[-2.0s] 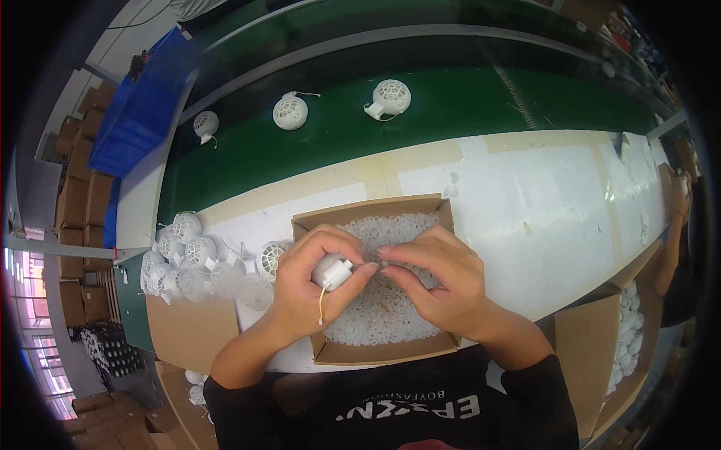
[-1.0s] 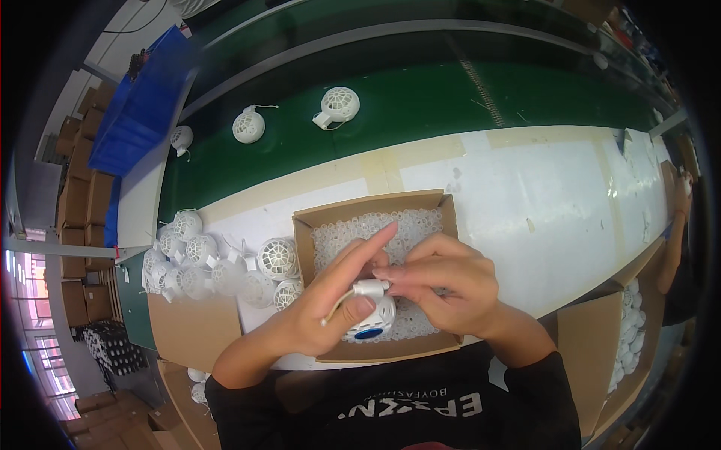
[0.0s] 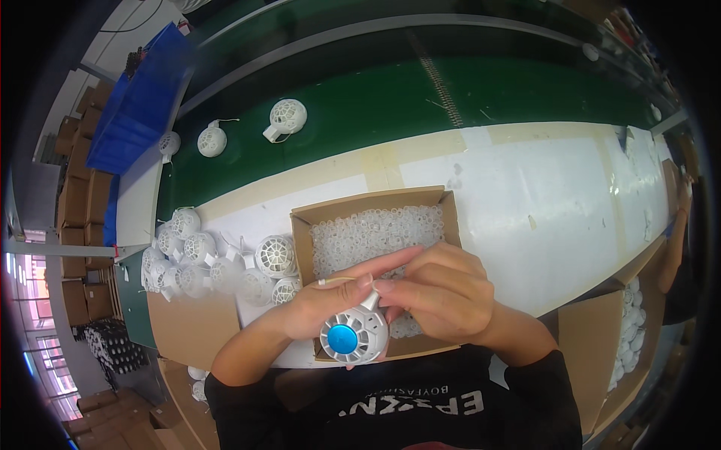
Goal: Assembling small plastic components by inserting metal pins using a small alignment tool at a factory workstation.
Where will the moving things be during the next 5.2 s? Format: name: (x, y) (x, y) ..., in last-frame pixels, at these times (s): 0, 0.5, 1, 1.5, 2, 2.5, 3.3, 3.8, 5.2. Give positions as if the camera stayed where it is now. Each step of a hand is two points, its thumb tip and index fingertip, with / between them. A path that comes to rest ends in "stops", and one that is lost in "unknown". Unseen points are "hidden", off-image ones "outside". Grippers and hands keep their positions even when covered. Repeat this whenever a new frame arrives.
white round mini fan head with wires: (355, 332) (344, 280) (409, 290) (459, 268) (490, 266) (493, 242) (519, 250) (538, 258) hidden
left hand: (366, 273)/(416, 262) (362, 269)/(362, 197) (396, 279)/(428, 226) (461, 226)/(457, 217) (491, 239)/(491, 228) (501, 222)/(501, 215) (530, 247)/(528, 218) (552, 300)/(544, 206) (252, 394)/(222, 364)
right hand: (391, 296)/(383, 283) (419, 270)/(422, 222) (450, 271)/(435, 259) (490, 260)/(475, 250) (502, 258)/(485, 253) (539, 230)/(538, 203) (547, 239)/(562, 190) (552, 247)/(564, 195) (507, 269)/(490, 250)

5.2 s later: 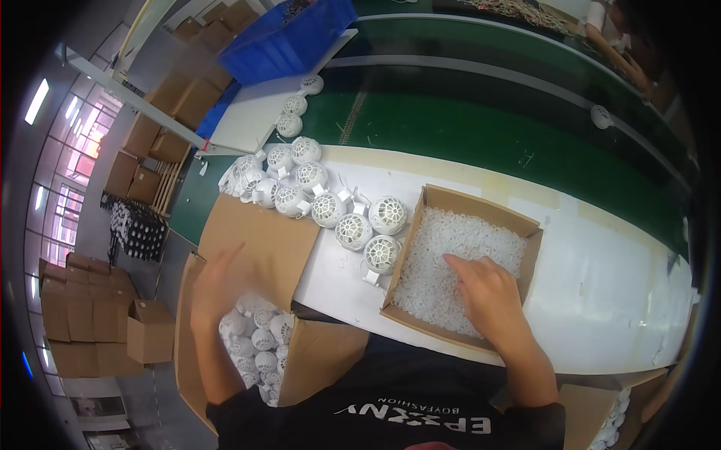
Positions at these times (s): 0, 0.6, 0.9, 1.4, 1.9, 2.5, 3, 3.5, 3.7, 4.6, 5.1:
white round mini fan head with wires: (266, 192) (268, 181) (245, 176) (389, 217) (449, 258) (442, 246) (444, 237) (457, 263) (454, 277) (454, 283) (456, 287)
left hand: (244, 274)/(239, 244) (274, 181)/(265, 170) (234, 168)/(237, 165) (381, 204)/(384, 200) (442, 268)/(451, 252) (454, 258)/(461, 246) (456, 251)/(466, 226) (464, 267)/(480, 239) (464, 257)/(483, 247) (470, 251)/(486, 250) (472, 257)/(488, 256)
right hand: (463, 287)/(452, 260) (454, 291)/(437, 269) (451, 286)/(437, 261) (448, 278)/(445, 246) (470, 264)/(489, 234) (497, 256)/(527, 222) (487, 260)/(513, 222) (474, 267)/(493, 233) (477, 269)/(488, 248) (481, 269)/(489, 245) (485, 273)/(484, 251)

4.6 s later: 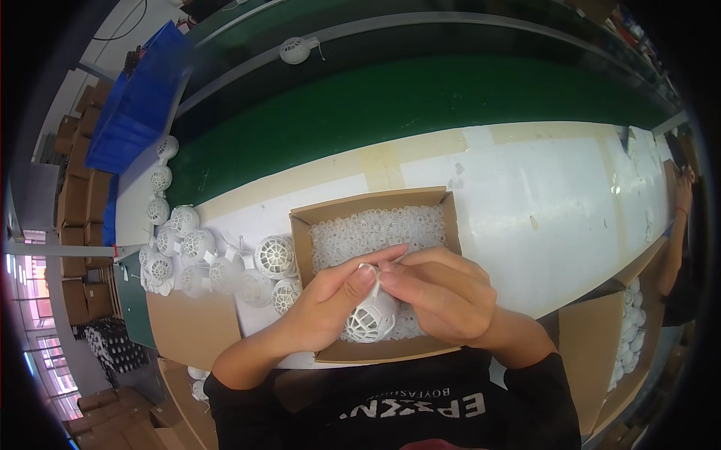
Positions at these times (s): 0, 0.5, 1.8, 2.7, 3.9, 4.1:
white round mini fan head with wires: (370, 314) (375, 315) (339, 284) (338, 268) (367, 285) (370, 322)
left hand: (374, 267)/(400, 245) (381, 270)/(405, 251) (253, 245)/(330, 233) (355, 271)/(344, 250) (377, 287)/(379, 220) (366, 273)/(403, 259)
right hand: (398, 277)/(386, 260) (404, 279)/(384, 269) (389, 296)/(370, 286) (393, 280)/(395, 239) (395, 281)/(404, 241) (397, 287)/(393, 282)

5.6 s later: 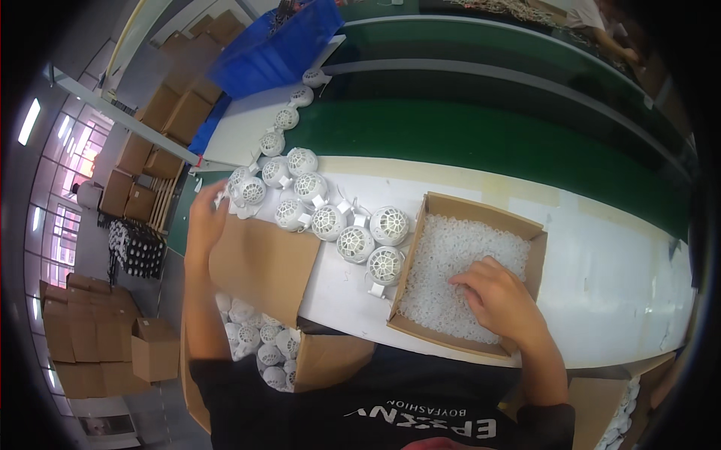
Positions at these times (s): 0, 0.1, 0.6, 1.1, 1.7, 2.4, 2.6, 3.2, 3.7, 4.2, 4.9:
white round mini fan head with wires: (240, 181) (240, 181) (231, 171) (403, 208) (448, 258) (450, 260) (449, 260) (441, 285) (450, 287) (461, 275) (455, 306)
left hand: (226, 200)/(223, 180) (235, 174)/(233, 156) (229, 158)/(225, 144) (394, 192)/(416, 155) (462, 262)/(480, 248) (463, 271)/(484, 253) (464, 270)/(481, 253) (463, 280)/(472, 283) (469, 294)/(481, 280) (469, 299)/(479, 256) (468, 259)/(472, 268)
right hand: (471, 290)/(459, 282) (472, 287)/(460, 280) (461, 291)/(447, 276) (460, 290)/(449, 272) (472, 288)/(472, 276) (496, 263)/(501, 251) (502, 262)/(506, 248) (499, 268)/(512, 242) (490, 279)/(502, 252) (493, 274)/(506, 250) (490, 283)/(505, 267)

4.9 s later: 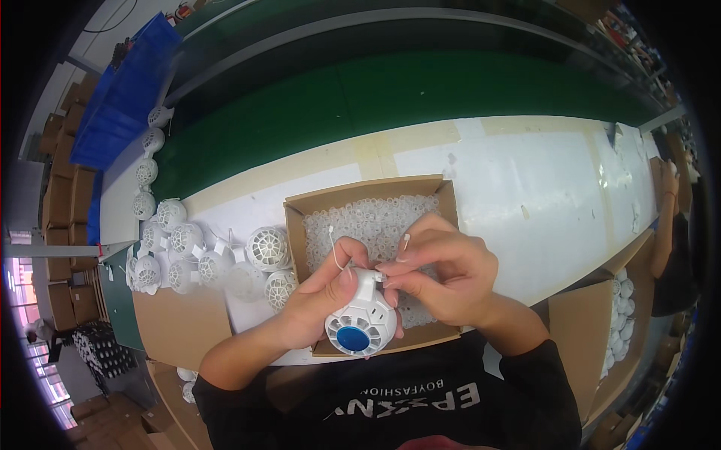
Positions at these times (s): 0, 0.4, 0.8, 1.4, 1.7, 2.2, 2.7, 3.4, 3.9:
white round mini fan head with wires: (360, 322) (364, 321) (361, 330) (347, 260) (344, 264) (340, 255) (337, 260) stops
left hand: (346, 272)/(362, 272) (359, 283)/(368, 274) (356, 279)/(383, 267) (327, 236)/(362, 211) (333, 246)/(362, 226) (308, 233)/(346, 226) (364, 276)/(355, 251) (364, 270)/(358, 246) unknown
right hand: (392, 278)/(399, 261) (398, 271)/(386, 274) (394, 282)/(383, 278) (407, 260)/(406, 253) (407, 256)/(405, 252) (406, 243)/(394, 227) (407, 257)/(403, 219) (390, 272)/(376, 242) (403, 265)/(397, 229)

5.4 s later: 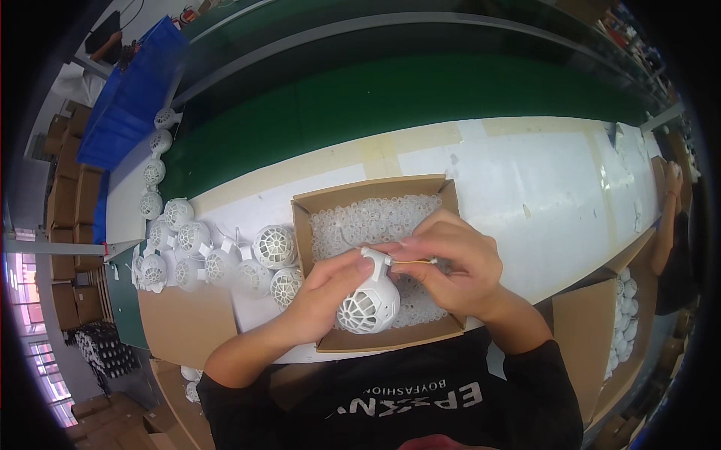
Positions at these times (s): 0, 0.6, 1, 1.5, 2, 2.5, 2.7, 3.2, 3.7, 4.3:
white round mini fan head with wires: (367, 301) (377, 305) (237, 338) hidden hidden hidden hidden hidden hidden hidden
white round mini fan head with wires: (151, 204) (151, 204) (151, 204) (151, 204) (156, 207) (153, 235) (156, 240) (156, 240) hidden hidden
white round mini fan head with wires: (153, 172) (153, 172) (153, 172) (153, 172) (157, 173) (161, 207) (161, 214) hidden hidden hidden
white round mini fan head with wires: (161, 141) (161, 141) (161, 141) (161, 141) (161, 141) (161, 141) (161, 141) (161, 141) (164, 144) (207, 164)
white round mini fan head with wires: (166, 118) (166, 118) (166, 118) (166, 118) (166, 118) (166, 118) (166, 118) (166, 118) (165, 122) (222, 131)
left hand: (369, 261)/(397, 259) (380, 271)/(400, 242) (228, 324)/(238, 284) (174, 357)/(159, 335) (165, 185)/(152, 160) (160, 227)/(154, 207) (154, 222)/(153, 208) (142, 206)/(144, 198) (177, 133)/(162, 113) (233, 148)/(221, 118)
right hand: (397, 263)/(398, 238) (403, 269)/(400, 251) (392, 274)/(382, 253) (388, 290)/(377, 279) (390, 295)/(380, 283) (392, 292)/(379, 278) (390, 292)/(377, 278) (392, 293)/(379, 280) (397, 303)/(384, 288) (391, 291)/(377, 277)

